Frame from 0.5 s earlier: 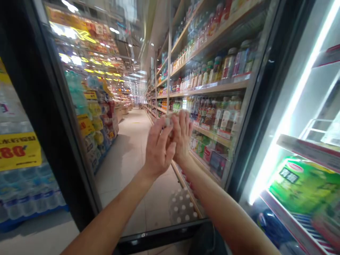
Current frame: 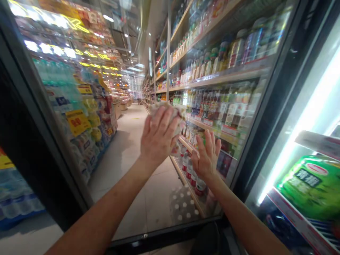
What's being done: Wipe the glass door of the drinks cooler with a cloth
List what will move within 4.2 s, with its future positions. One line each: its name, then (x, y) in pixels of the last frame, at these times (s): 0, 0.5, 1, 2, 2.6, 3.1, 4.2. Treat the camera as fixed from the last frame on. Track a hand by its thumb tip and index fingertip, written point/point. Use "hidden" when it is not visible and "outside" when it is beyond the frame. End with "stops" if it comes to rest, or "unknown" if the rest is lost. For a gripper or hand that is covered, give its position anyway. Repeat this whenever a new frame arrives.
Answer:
crumpled whitish cloth: (167, 119) (161, 128) (124, 116) (106, 125) (131, 123) (106, 132) (107, 119)
left hand: (174, 134)/(176, 116) (174, 143)/(175, 125) (146, 130)/(138, 107) (131, 135)/(120, 115) (152, 135)/(146, 116) (128, 141)/(117, 124) (132, 127)/(119, 108)
right hand: (194, 151)/(197, 136) (194, 158)/(199, 146) (194, 158)/(198, 145) (205, 136)/(213, 119) stops

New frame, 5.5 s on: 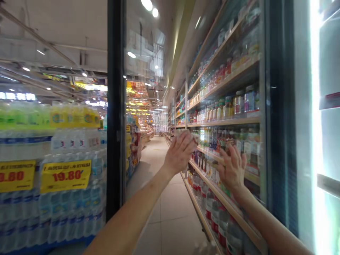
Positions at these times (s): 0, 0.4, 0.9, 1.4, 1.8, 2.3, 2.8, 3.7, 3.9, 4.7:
crumpled whitish cloth: (184, 142) (155, 121) (142, 116) (159, 122) (189, 146) (174, 153) (148, 156) (148, 171) (146, 166) (187, 159)
left hand: (190, 150)/(193, 139) (164, 125)/(157, 113) (154, 115)/(145, 105) (168, 128)/(164, 116) (196, 157)/(199, 145) (180, 161)/(179, 149) (158, 162)/(154, 150) (157, 176)/(155, 164) (156, 171)/(152, 159) (191, 171)/(194, 159)
right hand: (219, 161)/(219, 149) (213, 150)/(214, 137) stops

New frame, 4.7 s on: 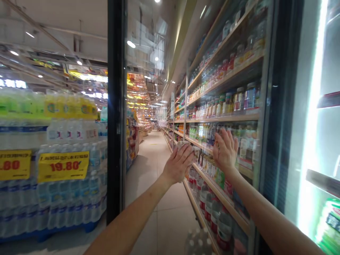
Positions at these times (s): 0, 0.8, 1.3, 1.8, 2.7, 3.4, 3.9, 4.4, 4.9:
crumpled whitish cloth: (186, 153) (155, 132) (166, 129) (174, 133) (144, 143) (165, 173) (166, 156) (159, 140) (178, 150)
left hand: (189, 164)/(193, 153) (167, 136)/(164, 124) (175, 135)/(173, 123) (180, 141)/(181, 129) (155, 147)/(150, 134) (169, 181)/(173, 171) (173, 165)/(176, 153) (168, 147)/(165, 134) (174, 153)/(175, 141)
right hand: (214, 145)/(215, 135) (214, 145)/(215, 135) (216, 146)/(215, 134) (216, 145)/(215, 134) (215, 146)/(215, 135) (216, 145)/(215, 134) (216, 146)/(215, 135) (216, 145)/(216, 135) (181, 159)/(177, 147)

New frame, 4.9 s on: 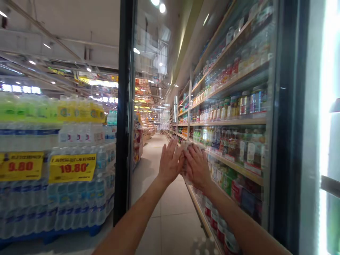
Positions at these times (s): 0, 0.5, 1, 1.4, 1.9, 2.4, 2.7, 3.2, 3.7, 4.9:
crumpled whitish cloth: (185, 154) (245, 141) (248, 137) (197, 148) (221, 156) (238, 163) (200, 170) (202, 178) (219, 184) (230, 203)
left hand: (181, 157)/(182, 145) (171, 158)/(170, 145) (171, 158)/(170, 145) (171, 158)/(170, 145) (172, 160)/(170, 148) (173, 166)/(171, 153) (172, 170)/(171, 157) (172, 171)/(171, 159) (173, 172)/(171, 160) (173, 192)/(171, 179)
right hand: (188, 163)/(184, 151) (228, 141)/(235, 130) (232, 142)/(236, 131) (190, 158)/(185, 148) (208, 163)/(208, 151) (225, 168)/(229, 156) (194, 182)/(189, 171) (196, 188)/(191, 177) (207, 191)/(205, 177) (215, 210)/(215, 195)

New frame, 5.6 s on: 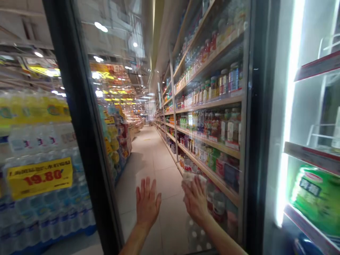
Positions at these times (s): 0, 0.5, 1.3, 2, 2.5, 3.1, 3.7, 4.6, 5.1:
crumpled whitish cloth: (193, 183) (183, 166) (200, 149) (220, 129) (193, 121) (171, 116) (165, 110) (198, 94) (174, 110)
left hand: (157, 192)/(155, 180) (140, 180)/(135, 168) (154, 158)/(150, 146) (155, 141)/(150, 129) (148, 135)/(144, 121) (137, 124)/(129, 110) (137, 124)/(129, 111) (137, 124)/(130, 111) (134, 132)/(127, 118)
right hand: (185, 195)/(180, 182) (179, 176)/(172, 166) (194, 160)/(188, 151) (210, 137)/(208, 126) (186, 131)/(180, 121) (170, 128)/(160, 118) (159, 121)/(151, 109) (186, 104)/(183, 91) (170, 122)/(162, 111)

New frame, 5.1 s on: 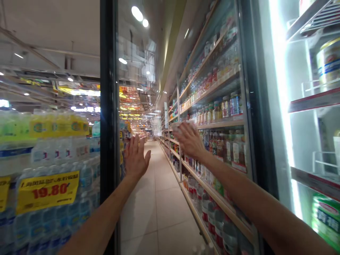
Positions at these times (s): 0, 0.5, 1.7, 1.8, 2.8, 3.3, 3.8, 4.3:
crumpled whitish cloth: (184, 132) (190, 133) (189, 128) (172, 143) (223, 127) (216, 135) (188, 147) (189, 146)
right hand: (180, 142)/(174, 133) (184, 144)/(179, 133) (182, 138)/(181, 124) (168, 155)/(161, 143) (211, 131)/(217, 117) (207, 143)/(207, 130) (186, 158)/(179, 147) (185, 157)/(179, 146)

